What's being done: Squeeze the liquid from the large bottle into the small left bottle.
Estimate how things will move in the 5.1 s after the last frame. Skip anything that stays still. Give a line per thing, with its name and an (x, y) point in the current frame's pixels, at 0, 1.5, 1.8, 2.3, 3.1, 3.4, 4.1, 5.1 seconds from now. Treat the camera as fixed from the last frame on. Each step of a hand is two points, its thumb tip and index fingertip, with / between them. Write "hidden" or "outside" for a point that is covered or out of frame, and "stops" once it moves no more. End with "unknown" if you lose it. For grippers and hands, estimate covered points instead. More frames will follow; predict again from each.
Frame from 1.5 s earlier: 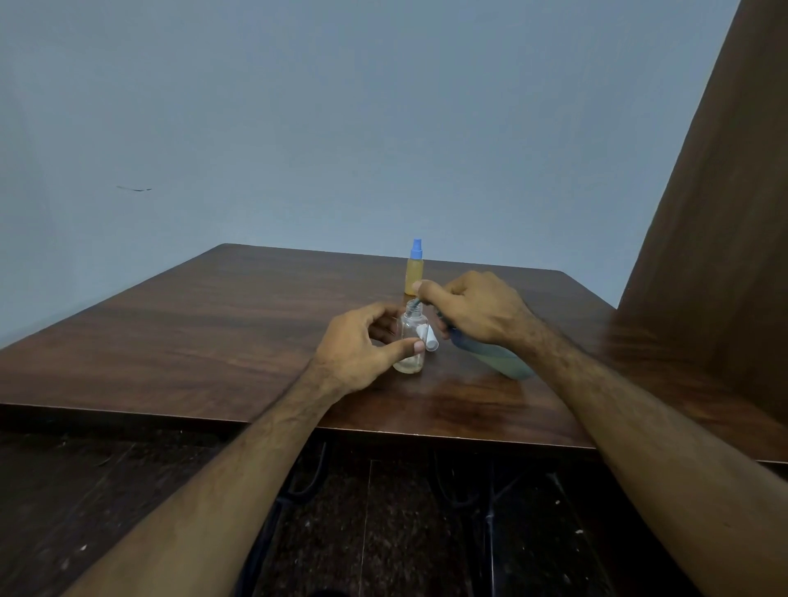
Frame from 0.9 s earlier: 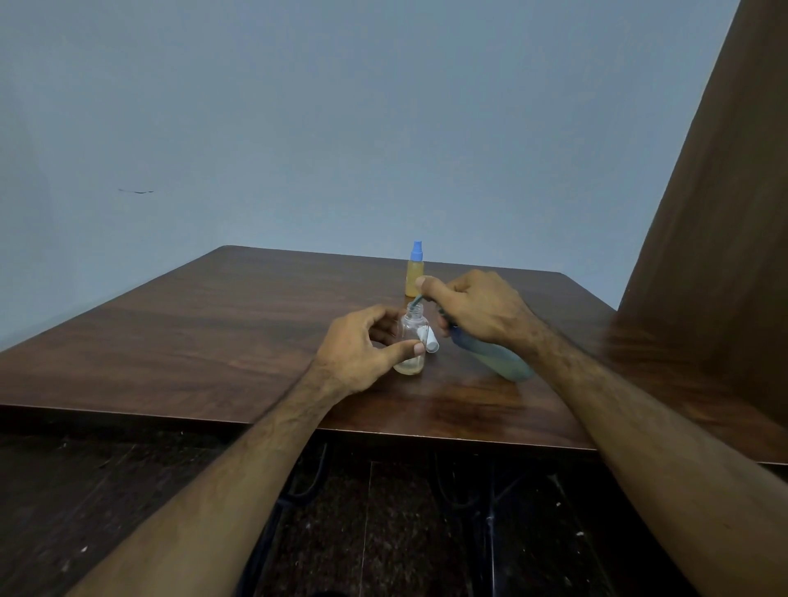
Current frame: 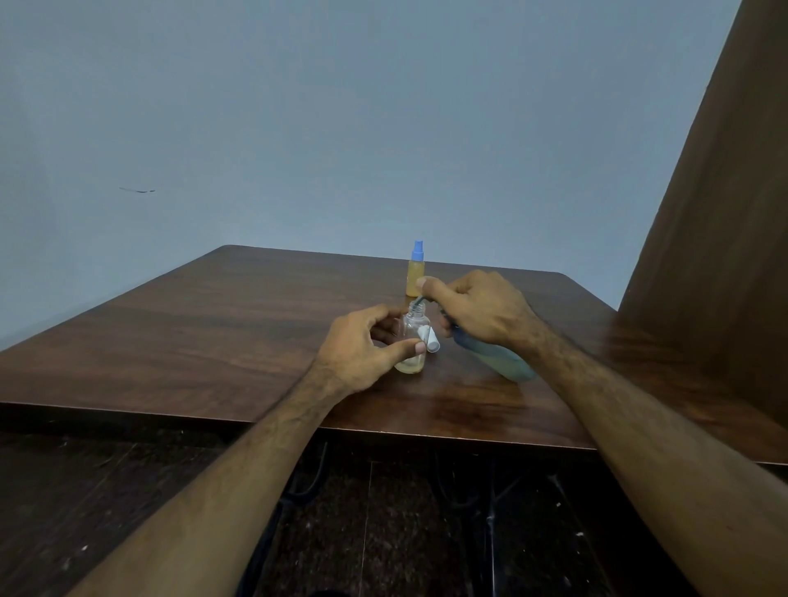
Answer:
right hand: (423, 275)/(435, 322) (421, 278)/(434, 328) (428, 285)/(440, 330) (431, 286)/(443, 331) (419, 278)/(442, 327) (430, 285)/(444, 329) (418, 278)/(454, 327) (418, 278)/(447, 331)

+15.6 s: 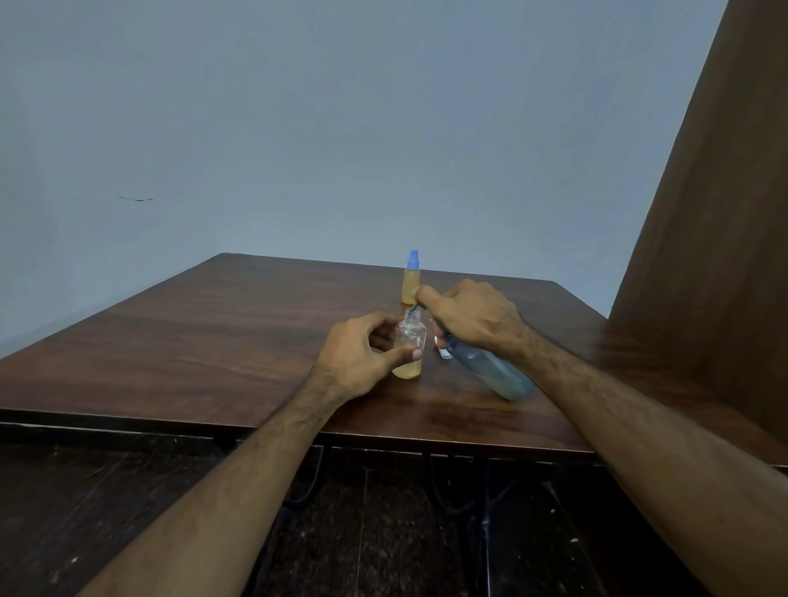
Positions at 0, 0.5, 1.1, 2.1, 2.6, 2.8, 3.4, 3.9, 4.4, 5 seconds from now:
large blue pump bottle: (481, 362) (479, 362) (486, 363) (489, 359) (488, 359) (485, 360) (480, 357) (481, 352) (485, 348) (490, 346)
right hand: (422, 293)/(437, 342) (424, 293)/(440, 340) (410, 287)/(430, 314) (438, 350)/(411, 300) (437, 352)/(416, 288) (432, 342)/(423, 294) (429, 335)/(421, 291) (427, 334)/(420, 290) (429, 333)/(421, 288) (435, 332)/(419, 281)

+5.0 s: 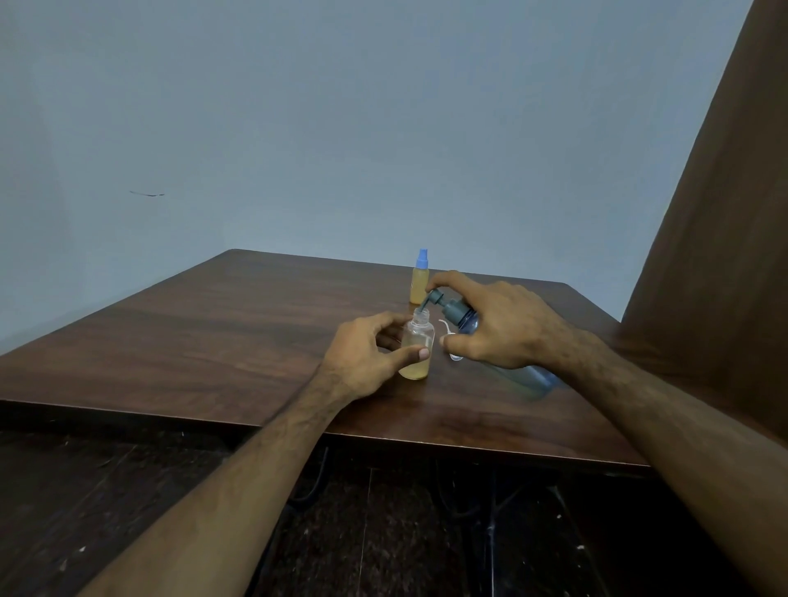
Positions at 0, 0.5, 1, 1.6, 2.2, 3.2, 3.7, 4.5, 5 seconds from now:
right hand: (443, 333)/(428, 281) (443, 331)/(427, 278) (444, 334)/(427, 283) (438, 334)/(432, 290) (442, 334)/(430, 281) (443, 334)/(430, 279) (441, 333)/(434, 284) (444, 338)/(436, 292) (440, 320)/(446, 270)

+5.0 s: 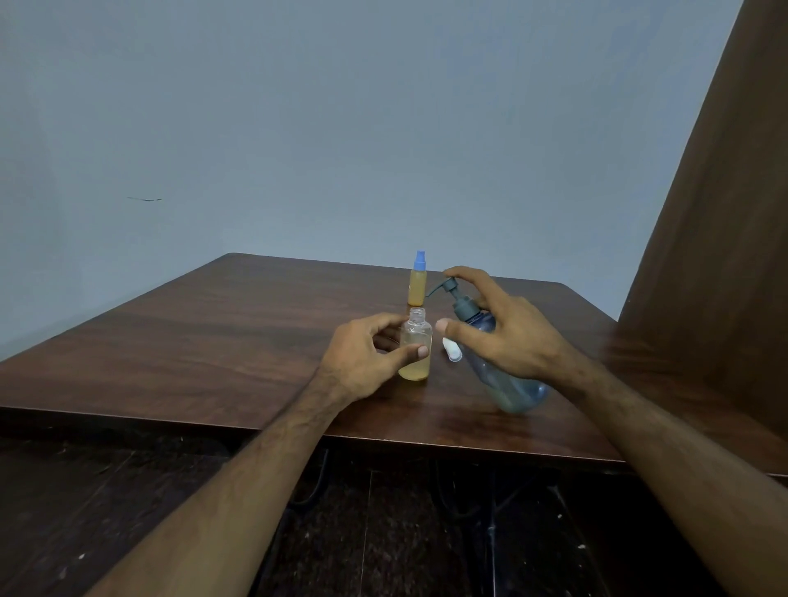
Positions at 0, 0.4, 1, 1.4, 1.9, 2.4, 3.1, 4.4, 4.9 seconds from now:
large blue pump bottle: (496, 354) (486, 342) (489, 343) (477, 348) stops
left hand: (427, 348)/(415, 318) (429, 350)/(417, 321) (428, 346)/(414, 316) (425, 337)/(413, 307) (424, 335)/(414, 303) (425, 335)/(413, 300) (424, 335)/(416, 300) (426, 333)/(407, 294) (426, 333)/(414, 297)
right hand: (438, 322)/(443, 272) (459, 308)/(460, 298) (469, 250)/(452, 306) (441, 261)/(434, 314) (441, 269)/(427, 306) (434, 266)/(426, 314) (437, 276)/(432, 319) stops

